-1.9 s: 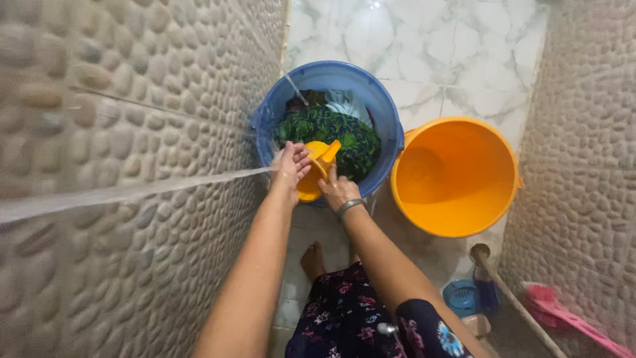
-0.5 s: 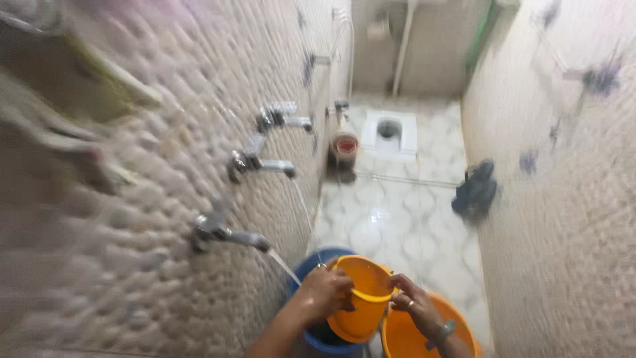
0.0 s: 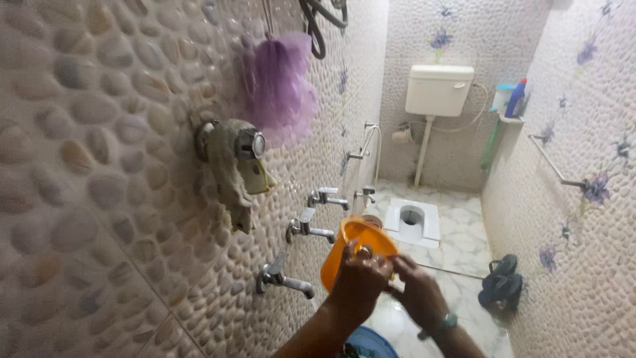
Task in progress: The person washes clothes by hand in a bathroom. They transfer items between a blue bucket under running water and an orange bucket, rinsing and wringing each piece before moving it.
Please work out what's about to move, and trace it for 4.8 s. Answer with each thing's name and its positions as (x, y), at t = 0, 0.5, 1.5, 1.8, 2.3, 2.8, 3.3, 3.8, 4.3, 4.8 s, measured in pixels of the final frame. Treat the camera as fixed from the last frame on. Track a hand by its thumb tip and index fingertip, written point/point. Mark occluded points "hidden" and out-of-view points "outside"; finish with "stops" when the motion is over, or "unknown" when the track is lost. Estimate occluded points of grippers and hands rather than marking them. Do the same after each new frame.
small orange plastic mug: (353, 251) (357, 51) (336, 40) hidden hidden hidden hidden hidden hidden hidden
light blue garment with beige trim: (369, 348) (369, 348) (369, 348) (369, 348) (369, 348) (369, 348) (369, 348) (369, 348) (365, 348) outside
left hand: (383, 277)/(391, 258) (365, 215)/(347, 164) (365, 266)/(349, 217) (368, 298)/(357, 259) (343, 334)/(340, 328) (332, 339)/(344, 349) outside outside outside/(353, 357) outside
right hand: (381, 287)/(386, 262) (387, 88)/(394, 46) (367, 79)/(361, 43) (375, 189)/(384, 167) outside outside outside outside outside/(367, 355) outside/(363, 355)

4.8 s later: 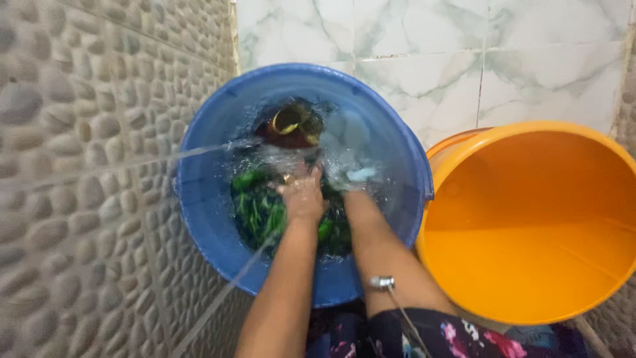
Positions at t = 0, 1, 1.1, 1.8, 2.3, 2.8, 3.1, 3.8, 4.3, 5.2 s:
green and navy leaf-print garment: (278, 214) (314, 266) (314, 223) (304, 208) (305, 221) outside outside (304, 185) (313, 175) (320, 280)
light blue garment with beige trim: (350, 159) (321, 194) (336, 150) stops
left hand: (324, 203)/(317, 162) (311, 304)/(299, 251) (309, 255)/(294, 182) (295, 188)/(297, 160) (284, 206)/(284, 186) outside outside (298, 203)/(299, 175) (281, 199)/(291, 177) outside/(245, 319)
right hand: (338, 152)/(334, 141) (347, 267)/(335, 217) (342, 217)/(327, 173) (326, 156)/(331, 157) (343, 162)/(342, 158) outside outside (332, 176)/(333, 170) (346, 163)/(343, 160) (364, 315)/(349, 234)

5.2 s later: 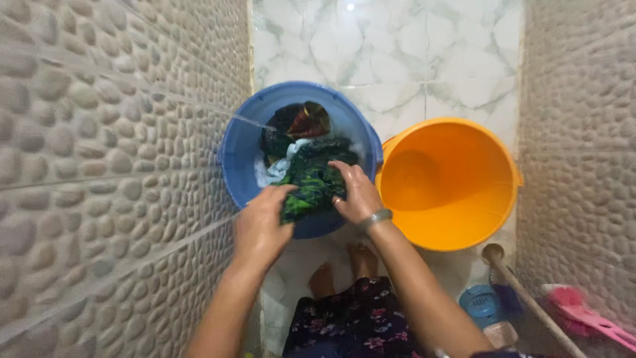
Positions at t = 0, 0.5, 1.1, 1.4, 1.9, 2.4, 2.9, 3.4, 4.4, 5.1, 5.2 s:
green and navy leaf-print garment: (316, 181) (314, 164) (315, 169) (329, 172) (319, 138) (446, 10) (399, 21) (314, 201) (311, 269) (355, 267) (381, 268)
left hand: (287, 223)/(291, 190) (301, 178)/(305, 166) (303, 181)/(307, 174) (322, 188)/(311, 173) (301, 120)/(283, 84) (352, 170)/outside (291, 108)/(265, 71) (279, 154)/(290, 141) (286, 220)/(306, 215) (333, 213)/(351, 211) (349, 206)/(364, 204)
right hand: (335, 200)/(327, 166) (330, 163)/(325, 156) (344, 167)/(333, 158) (356, 189)/(343, 170) (328, 212)/(326, 132) (420, 17)/(386, 5) unknown

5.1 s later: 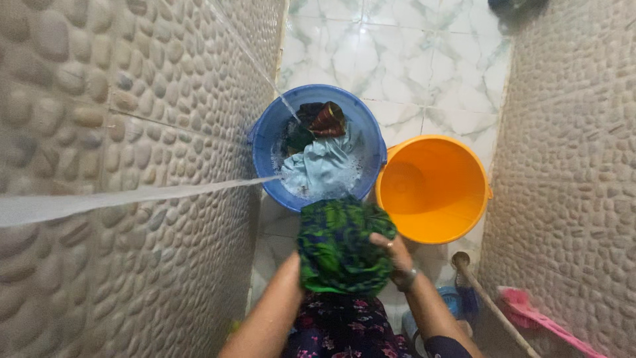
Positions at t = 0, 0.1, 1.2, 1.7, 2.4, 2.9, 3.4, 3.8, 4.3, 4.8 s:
green and navy leaf-print garment: (344, 246) (360, 249) (406, 181) stops
light blue garment with beige trim: (322, 167) (322, 167) (326, 153) (321, 166) (329, 186) (307, 283) (338, 180) (328, 145) (317, 154) (297, 197)
left hand: (335, 209)/(346, 209) (346, 206)/(355, 205) (302, 172)/(302, 170) (297, 175)/(301, 179) (315, 194)/(318, 190) outside/(286, 327) (304, 217)/(316, 187) (312, 166)/(307, 151) (309, 155)/(304, 148) (284, 159)/(312, 160)
right hand: (373, 234)/(364, 222) (390, 229)/(379, 218) (330, 169)/(321, 148) (309, 200)/(308, 195) (347, 213)/(349, 193) (321, 230)/(312, 202) (346, 187)/(348, 179) (328, 156)/(321, 145) (325, 145)/(328, 134) (300, 212)/(296, 188)

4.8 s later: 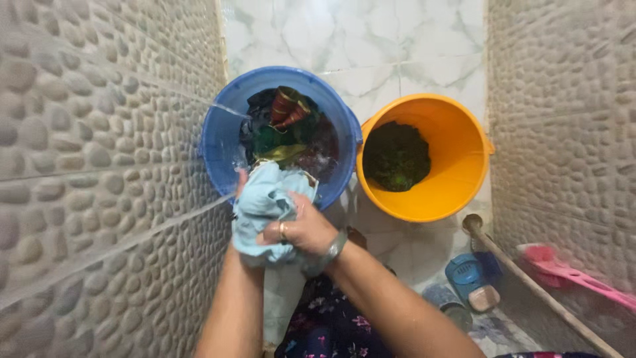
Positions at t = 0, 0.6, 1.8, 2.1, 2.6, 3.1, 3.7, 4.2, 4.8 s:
light blue garment with beige trim: (270, 214) (285, 210) (410, 203) (434, 172) (402, 170) stops
green garment with gold and maroon border: (284, 124) (284, 124) (284, 124) (284, 124) (285, 129) (288, 170) (297, 217) (302, 250) (290, 163)
left hand: (240, 173)/(275, 165) (247, 184)/(258, 188) (264, 169)/(265, 155) (259, 173)/(261, 171) (263, 174)/(264, 172) (268, 176)/(266, 176) (277, 196)/(289, 193) (277, 268)/(285, 246) (279, 181)/(301, 172)
right hand: (265, 234)/(255, 205) (297, 173)/(281, 161) (427, 178)/(439, 167) (433, 178)/(464, 155) (293, 152)/(286, 129) (294, 196)/(295, 191) (316, 252)/(313, 217) (293, 214)/(289, 183) (323, 151)/(300, 140)

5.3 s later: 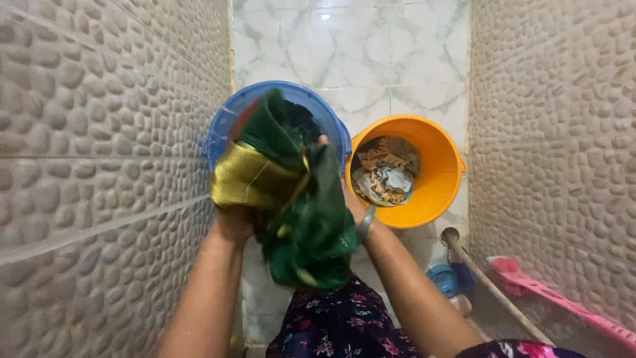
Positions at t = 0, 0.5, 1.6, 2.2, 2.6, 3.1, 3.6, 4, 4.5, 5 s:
green garment with gold and maroon border: (285, 194) (376, 197) (393, 160) stops
dark grey garment: (301, 119) (301, 119) (281, 118) (295, 148) (280, 162) (284, 152) (289, 159) (306, 166) (276, 203) (288, 198)
left hand: (242, 159)/(252, 143) (306, 189)/(308, 160) (288, 147)/(273, 132) (296, 179)/(291, 173) (259, 197)/(256, 180) (268, 167)/(262, 151) (303, 167)/(305, 158) (297, 165)/(298, 155) (246, 241)/(255, 217) (267, 230)/(249, 194)
right hand: (309, 195)/(320, 151) (385, 183)/(408, 159) (328, 196)/(325, 183) (328, 186)/(322, 184) (321, 199)/(318, 185) (324, 200)/(320, 187) (330, 187)/(324, 183) (332, 189)/(326, 187) (301, 208)/(312, 163) (310, 185)/(303, 173)

